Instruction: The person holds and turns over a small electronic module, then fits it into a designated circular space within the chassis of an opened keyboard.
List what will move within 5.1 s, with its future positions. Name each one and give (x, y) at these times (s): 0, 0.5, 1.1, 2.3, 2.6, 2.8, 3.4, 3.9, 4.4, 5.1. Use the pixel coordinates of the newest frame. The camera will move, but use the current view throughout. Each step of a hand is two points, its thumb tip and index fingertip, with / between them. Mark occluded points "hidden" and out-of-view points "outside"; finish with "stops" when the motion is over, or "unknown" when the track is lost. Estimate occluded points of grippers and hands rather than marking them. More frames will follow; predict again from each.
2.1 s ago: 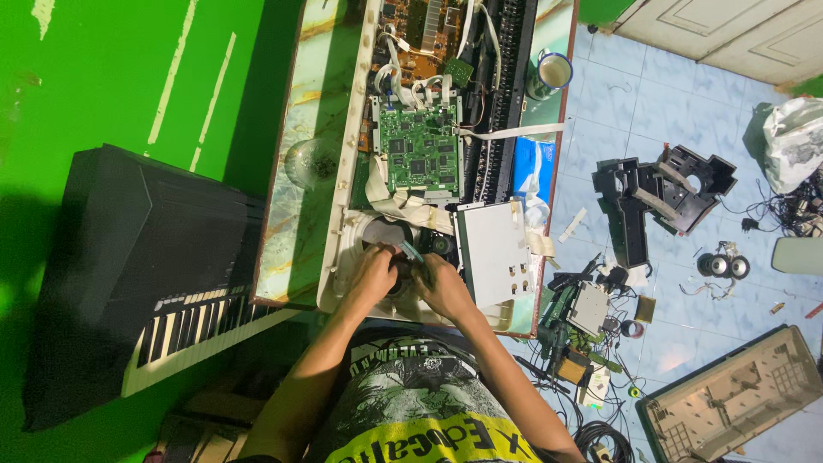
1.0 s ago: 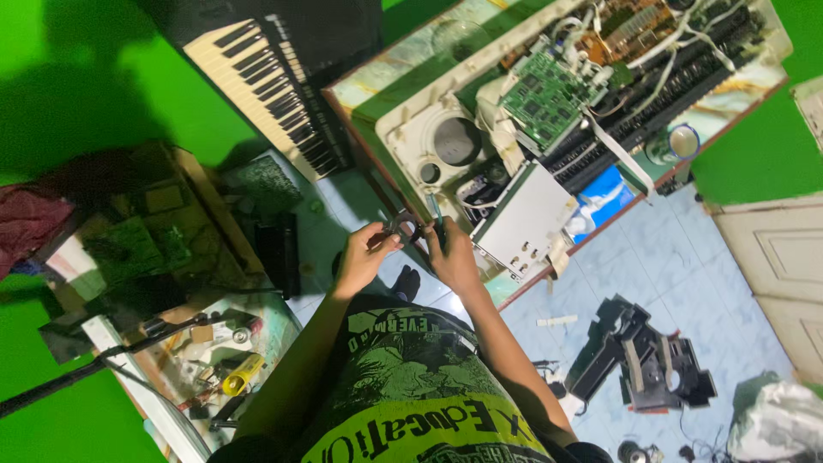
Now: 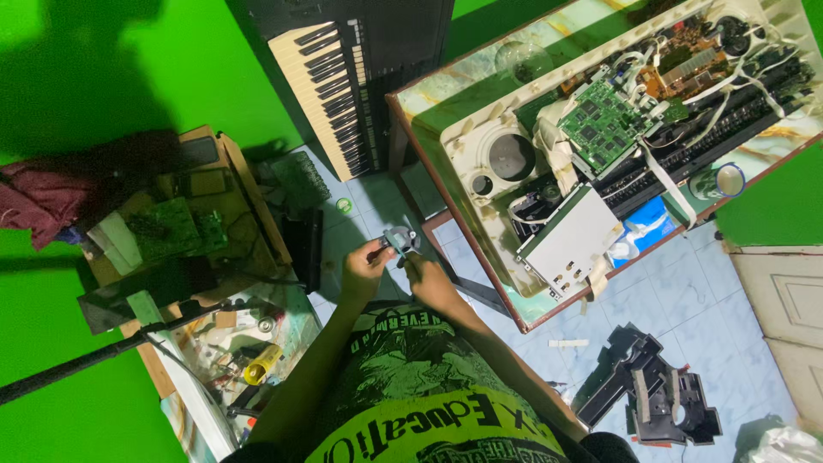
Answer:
small teal brush: (401, 250) (420, 238) (422, 239) (419, 237) (417, 238) (420, 234) (418, 235) (410, 243) (411, 239) (420, 238)
right hand: (411, 270)/(407, 263) (422, 256)/(420, 254) (421, 254)/(422, 244) (420, 243)/(420, 240) (417, 250)/(417, 247) (425, 243)/(427, 237) (407, 244)/(408, 243) (418, 248)/(416, 244) (425, 249)/(420, 240) (431, 255)/(422, 245)

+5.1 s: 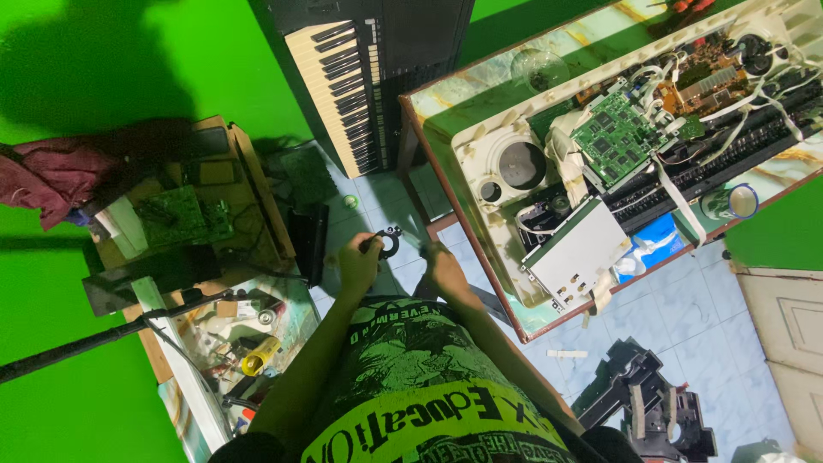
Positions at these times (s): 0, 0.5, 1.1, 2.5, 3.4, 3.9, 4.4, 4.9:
small round black speaker module: (387, 242) (391, 245) (392, 227) (392, 199) (393, 188) (399, 179) (403, 170) (396, 169)
small teal brush: (420, 240) (410, 246) (417, 222) (410, 205) (418, 183) (411, 178) (434, 167) (440, 167)
left hand: (380, 240)/(380, 240) (383, 240)/(385, 239) (385, 223)/(389, 222) (379, 200)/(382, 194) (381, 186)/(385, 186) (387, 175)/(387, 169) (390, 169)/(393, 166) (386, 167)/(389, 165)
right hand: (431, 258)/(423, 248) (425, 256)/(417, 250) (439, 246)/(436, 218) (429, 217)/(431, 208) (439, 192)/(441, 183) (432, 191)/(431, 178) (454, 181)/(454, 170) (462, 186)/(462, 176)

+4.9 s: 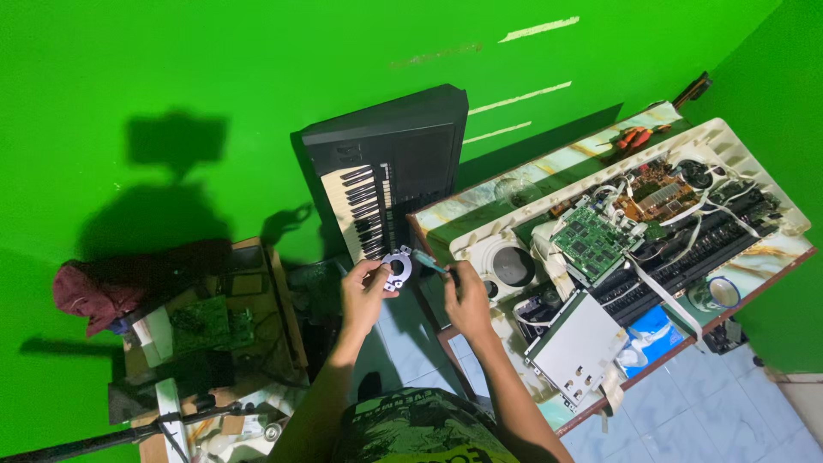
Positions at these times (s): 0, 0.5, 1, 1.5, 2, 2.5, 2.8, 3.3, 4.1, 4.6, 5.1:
small round black speaker module: (395, 269) (397, 275) (394, 275) (403, 275) (395, 289) (385, 279) (389, 276) (392, 282) (393, 291) stops
small teal brush: (431, 264) (408, 274) (420, 267) (423, 254) (409, 284) (402, 296) (406, 288) (406, 288) (409, 292) (400, 305) (401, 327)
left hand: (386, 267)/(389, 266) (386, 272)/(388, 270) (383, 273)/(387, 272) (390, 279)/(391, 271) (381, 279)/(380, 276) (374, 281)/(372, 282) (379, 284)/(377, 287) (384, 288)/(383, 291) (384, 297)/(382, 299) stops
right hand: (451, 278)/(451, 270) (429, 288)/(428, 279) (439, 278)/(439, 269) (417, 269)/(417, 260) (425, 294)/(420, 290) (413, 311)/(415, 302) (413, 307)/(416, 299) (411, 303)/(418, 303) (418, 311)/(419, 305) (407, 320)/(410, 318) (411, 338)/(400, 336)

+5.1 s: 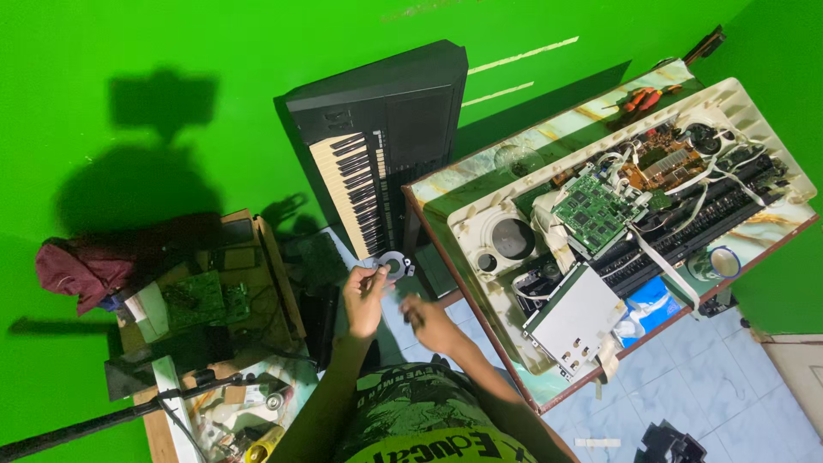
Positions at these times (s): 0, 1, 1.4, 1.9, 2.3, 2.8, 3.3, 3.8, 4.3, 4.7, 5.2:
small round black speaker module: (392, 266) (396, 271) (394, 271) (395, 272) (393, 278) (397, 275) (393, 283) (396, 288) (403, 299) (402, 287) (401, 288)
small teal brush: (403, 304) (414, 276) (411, 280) (411, 281) (415, 281) (407, 299) (416, 285) (417, 290) (423, 286) (424, 280) (408, 288)
left hand: (382, 271)/(380, 273) (388, 277)/(385, 280) (383, 278)/(381, 280) (386, 278)/(383, 282) (384, 281)/(381, 284) (385, 278)/(383, 281) (385, 285)/(382, 287) (383, 283)/(382, 284) (397, 297)/(394, 289) (397, 295)/(401, 290) (391, 292)/(393, 292)
right hand: (413, 316)/(401, 313) (423, 298)/(424, 294) (425, 306)/(422, 302) (425, 304)/(420, 303) (429, 304)/(425, 303) (420, 312)/(414, 310) (431, 304)/(425, 301) (434, 306)/(430, 295) (417, 302)/(416, 303) stops

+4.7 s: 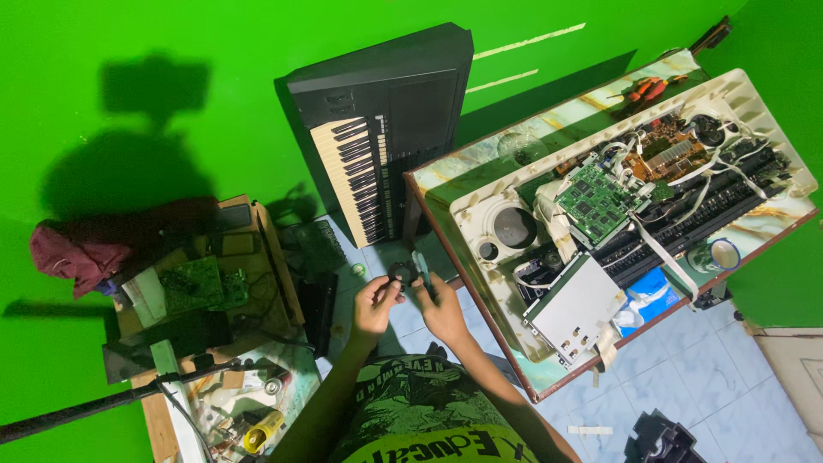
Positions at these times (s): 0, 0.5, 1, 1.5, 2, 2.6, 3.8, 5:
small teal brush: (423, 270) (407, 278) (403, 286) (405, 282) (408, 278) (413, 280) (420, 282) (418, 287)
left hand: (396, 285)/(400, 279) (390, 282)/(392, 281) (386, 288)/(389, 289) (386, 287)/(389, 286) (384, 284)/(387, 283) (382, 286)/(385, 285) (386, 289)/(389, 289) (386, 295)/(383, 276)
right hand: (417, 284)/(419, 288) (416, 288)/(421, 291) (413, 297)/(415, 299) (417, 296)/(415, 293) (419, 290)/(419, 286) (423, 292)/(426, 286) (432, 290)/(430, 289) (406, 306)/(403, 293)

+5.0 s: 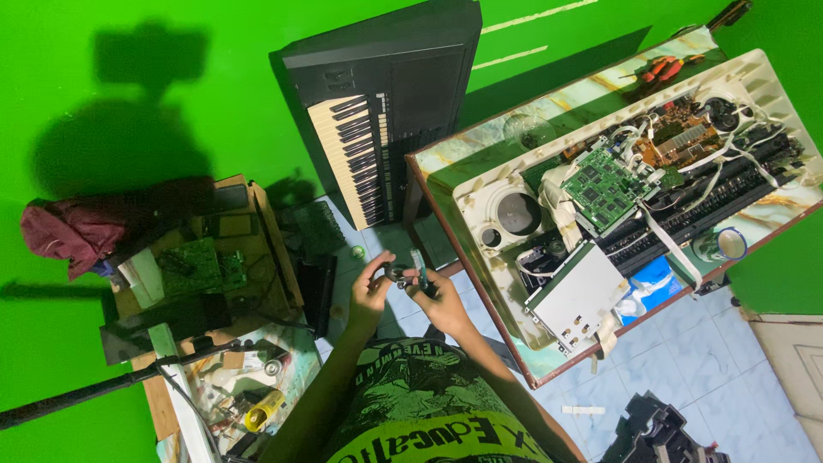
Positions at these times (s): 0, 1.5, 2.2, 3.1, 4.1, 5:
small round black speaker module: (400, 275) (397, 274) (394, 271) (389, 273) (382, 273) (410, 265)
small teal brush: (420, 271) (412, 264) (403, 274) (414, 268) (415, 280) (432, 271)
left hand: (388, 279)/(385, 259) (389, 274)/(392, 270) (390, 273)/(391, 271) (380, 270)/(385, 265) (372, 270)/(376, 265) (397, 259)/(401, 252)
right hand: (408, 290)/(406, 277) (424, 280)/(426, 271) (414, 293)/(412, 279) (423, 285)/(427, 267) (425, 293)/(425, 283) (449, 289)/(447, 284)

